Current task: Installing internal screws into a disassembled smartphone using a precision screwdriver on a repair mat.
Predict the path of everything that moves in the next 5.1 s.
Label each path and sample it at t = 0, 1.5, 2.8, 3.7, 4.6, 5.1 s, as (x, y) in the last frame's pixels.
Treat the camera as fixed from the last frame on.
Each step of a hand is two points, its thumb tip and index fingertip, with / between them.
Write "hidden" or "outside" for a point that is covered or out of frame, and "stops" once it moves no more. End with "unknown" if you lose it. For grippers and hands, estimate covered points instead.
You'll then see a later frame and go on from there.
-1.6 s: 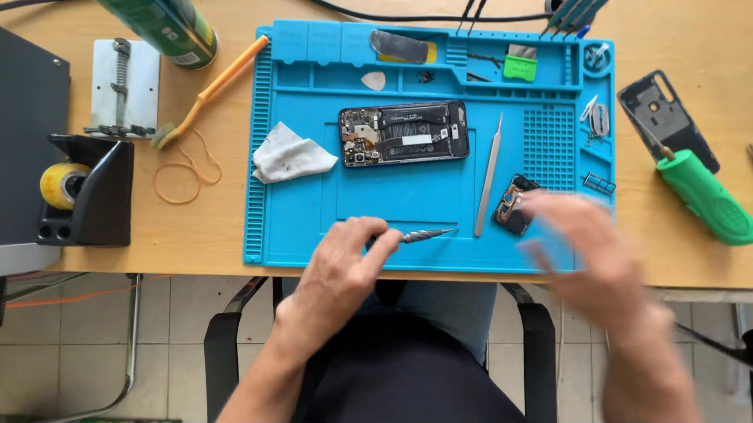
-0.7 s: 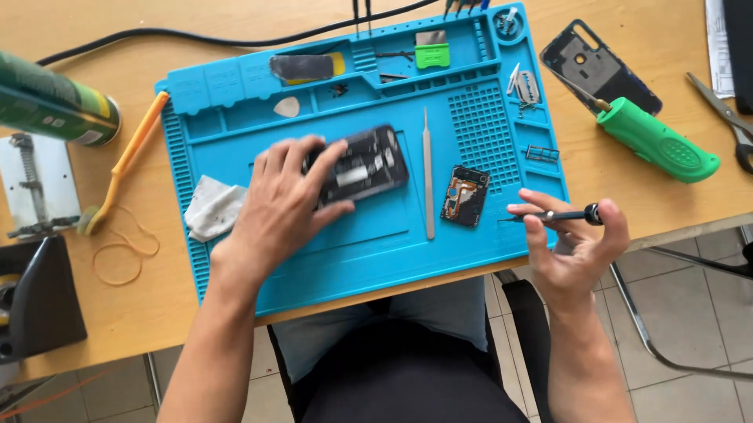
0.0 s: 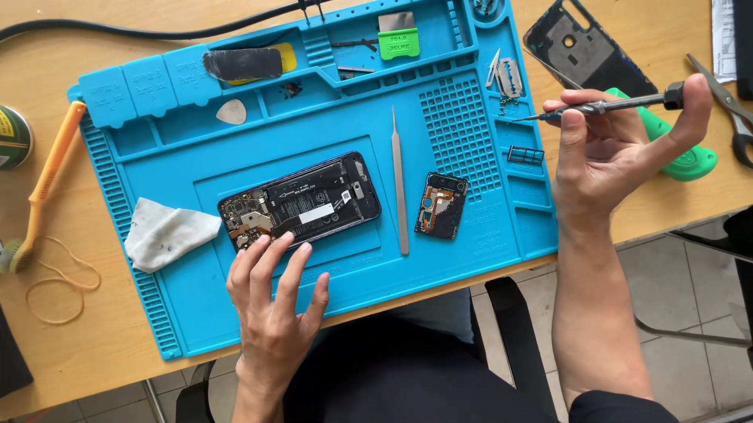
opened black smartphone: (299, 206) (287, 207) (289, 203) (293, 248) (267, 265) (282, 260)
precision screwdriver: (606, 107) (367, 116) (402, 112) (369, 195) (359, 199) (339, 201)
left hand: (324, 271)/(307, 250) (346, 233)/(338, 167) (340, 229)/(332, 159) (342, 272)/(338, 208) (257, 298)/(226, 266) (242, 305)/(246, 279)
right hand: (574, 101)/(682, 79) (355, 128)/(384, 83) (397, 120)/(424, 95) (361, 203)/(381, 191) (350, 206)/(369, 189) (345, 204)/(344, 190)

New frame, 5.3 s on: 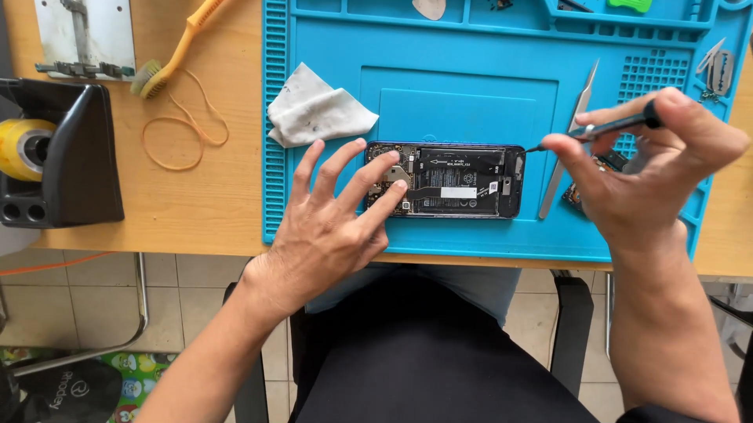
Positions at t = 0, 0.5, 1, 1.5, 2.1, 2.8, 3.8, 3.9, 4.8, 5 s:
precision screwdriver: (597, 130) (600, 133) (593, 132) (596, 132) outside outside outside outside (669, 116) (628, 172)
small black board cover with orange flex cable: (588, 182) (588, 182) (588, 182) (588, 182) (588, 182) (588, 182) (588, 182) (588, 182) (588, 182) (603, 185)
bunch of tiny screws: (709, 94) (709, 94) (709, 94) (709, 94) hidden hidden (610, 110) (552, 98) (465, 109) (444, 112)
left hand: (374, 218)/(398, 189) (401, 197)/(404, 188) (408, 191)/(403, 189) (392, 185)/(404, 195) (413, 202)/(417, 179) (397, 199)/(400, 181) (608, 127)/(606, 119) (553, 114)/(547, 111) (444, 110)/(466, 104) (443, 112)/(475, 75)
right hand: (545, 149)/(651, 123) (574, 132)/(666, 111) (562, 140)/(654, 113) (563, 136)/(651, 120) outside outside outside outside (625, 156)/(657, 143) (574, 225)/(635, 209)

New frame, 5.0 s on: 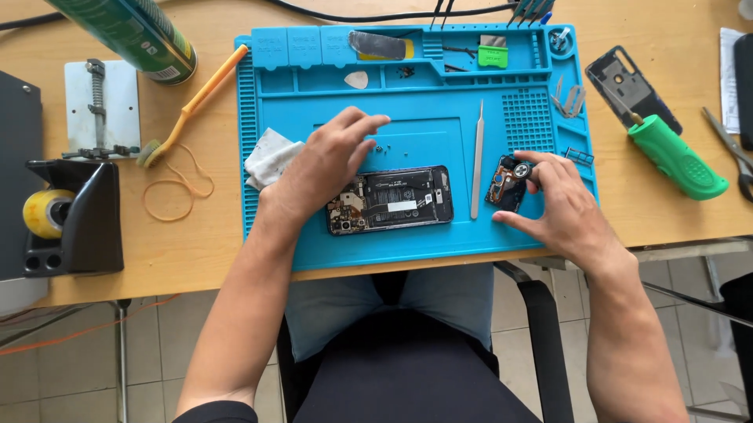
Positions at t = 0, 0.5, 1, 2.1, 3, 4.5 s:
precision screwdriver: (522, 172) (556, 207) (526, 224) (536, 198) (365, 213) (313, 196)
small black board cover with orange flex cable: (508, 184) (498, 202) (306, 240) hidden hidden (277, 218)
left hand: (373, 146)/(389, 118) (444, 240)/(438, 210) (271, 236)/(283, 233) (320, 210)/(319, 209) (322, 208)/(322, 208) (311, 220)/(321, 206)
right hand: (499, 221)/(536, 198) (481, 230)/(529, 205) (463, 241)/(507, 229) (515, 191)/(534, 195) (355, 209)/(370, 211) (333, 199)/(335, 205)

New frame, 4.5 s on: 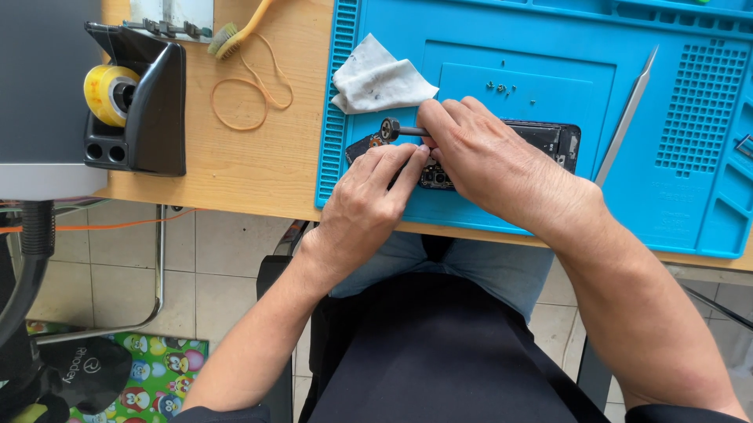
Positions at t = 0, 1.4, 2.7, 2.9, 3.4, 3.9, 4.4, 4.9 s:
precision screwdriver: (414, 132) (451, 215) (463, 223) (467, 221) (466, 216) (456, 222) (473, 224) (623, 221)
small black board cover with orange flex cable: (365, 150) (378, 160) stops
left hand: (407, 162)/(425, 147) (386, 166)/(404, 139) (400, 174)/(424, 146) (402, 174)/(428, 149) (407, 167)/(424, 148) (410, 171)/(423, 146) (408, 172)/(425, 148) (410, 179)/(433, 148)
right hand: (436, 140)/(439, 150) (458, 184)/(474, 197) (465, 190)/(480, 197) (479, 188)/(486, 201) (477, 181)/(482, 196) (456, 190)/(471, 193) (481, 187)/(490, 201) (597, 175)/(605, 194)

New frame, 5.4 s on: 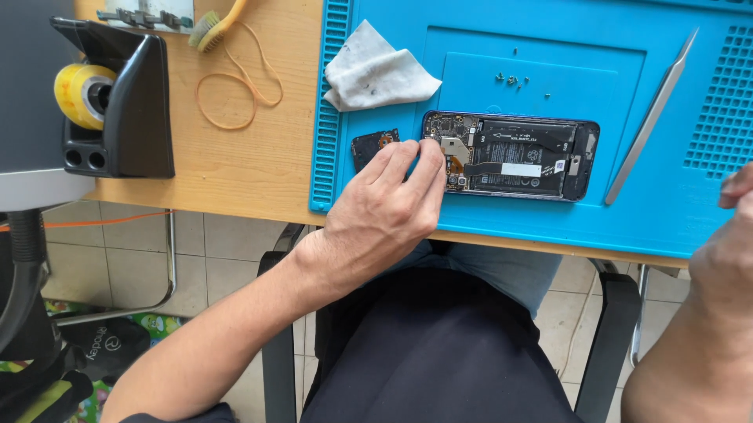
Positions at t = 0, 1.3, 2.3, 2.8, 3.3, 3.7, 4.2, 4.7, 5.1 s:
precision screwdriver: hidden outside outside outside outside outside (748, 203) (734, 198) (736, 201)
left hand: (426, 163)/(435, 155) (509, 61)/(501, 66) (647, 235)/(643, 225) (654, 217)/(653, 212) (664, 223)/(663, 209) (656, 236)/(656, 170) (552, 189)/(589, 183) stops
right hand: outside/(728, 195) outside outside outside outside outside (707, 195)/outside (694, 192)/outside (698, 192)/outside

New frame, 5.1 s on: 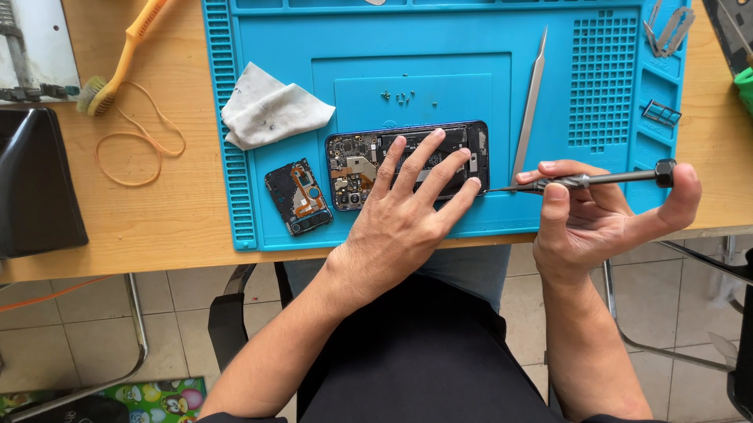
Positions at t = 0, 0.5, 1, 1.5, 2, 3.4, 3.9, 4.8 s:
opened black smartphone: (407, 166) (407, 166) (407, 166) (408, 167) (410, 182) stops
precision screwdriver: (582, 181) (580, 190) (579, 189) (534, 203) (544, 211) (545, 214) (557, 216) (559, 222)
left hand: (446, 191)/(473, 182) (446, 192)/(473, 182) (448, 193)/(473, 182) (450, 193)/(473, 182) (444, 191)/(476, 182) (417, 90)/(429, 109) (482, 201)/(482, 205) (469, 205)/(479, 204)
right hand: (560, 177)/(669, 173) (556, 183)/(661, 188) (554, 184)/(657, 187) (499, 211)/(566, 209) (526, 222)/(581, 221) (524, 229)/(598, 221) (518, 222)/(609, 223) (521, 224)/(618, 241)

